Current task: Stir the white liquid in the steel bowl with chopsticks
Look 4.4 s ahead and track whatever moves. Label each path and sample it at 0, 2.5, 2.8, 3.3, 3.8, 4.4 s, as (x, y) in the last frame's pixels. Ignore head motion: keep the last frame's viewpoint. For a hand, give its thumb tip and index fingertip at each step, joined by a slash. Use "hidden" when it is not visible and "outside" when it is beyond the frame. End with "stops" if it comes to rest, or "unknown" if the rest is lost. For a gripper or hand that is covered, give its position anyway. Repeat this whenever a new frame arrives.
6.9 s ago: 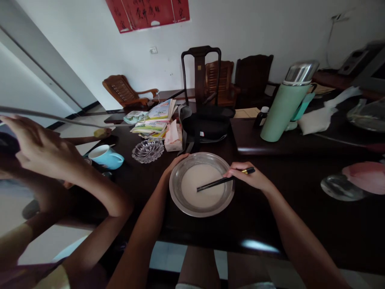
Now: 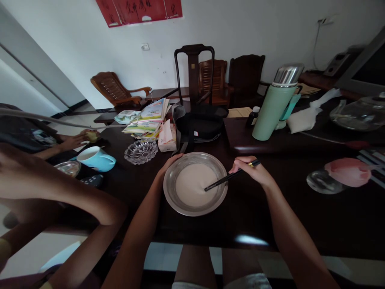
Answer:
pair of black chopsticks: (232, 176) (226, 179) (229, 171) (230, 176) (231, 173) (224, 179)
right hand: (232, 162)/(232, 173) (228, 168)/(228, 176) (231, 163)/(230, 170) (231, 164)/(232, 174) (232, 161)/(232, 171) (226, 168)/(226, 177)

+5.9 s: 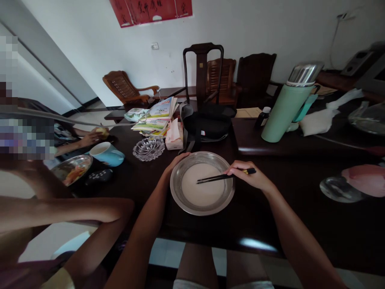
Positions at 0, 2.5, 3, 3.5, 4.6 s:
pair of black chopsticks: (226, 177) (237, 176) (235, 177) (233, 178) (229, 173)
right hand: (231, 171)/(229, 176) (239, 164)/(238, 174) (238, 165)/(238, 175) (236, 166)/(236, 176) (233, 167)/(232, 174)

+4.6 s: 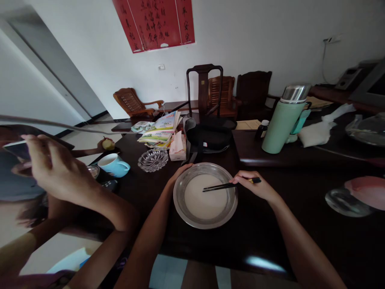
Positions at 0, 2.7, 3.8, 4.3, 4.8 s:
left hand: (48, 153)/(43, 134) (34, 158)/(61, 139) (31, 154)/(35, 143) (28, 160)/(28, 142) (25, 155)/(38, 132)

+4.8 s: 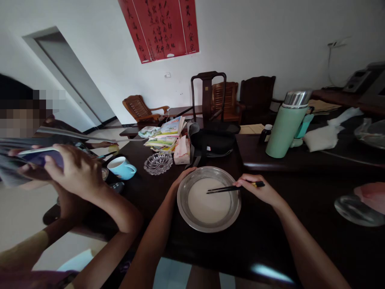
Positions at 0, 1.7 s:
left hand: (52, 157)/(63, 137) (194, 166)/(196, 165)

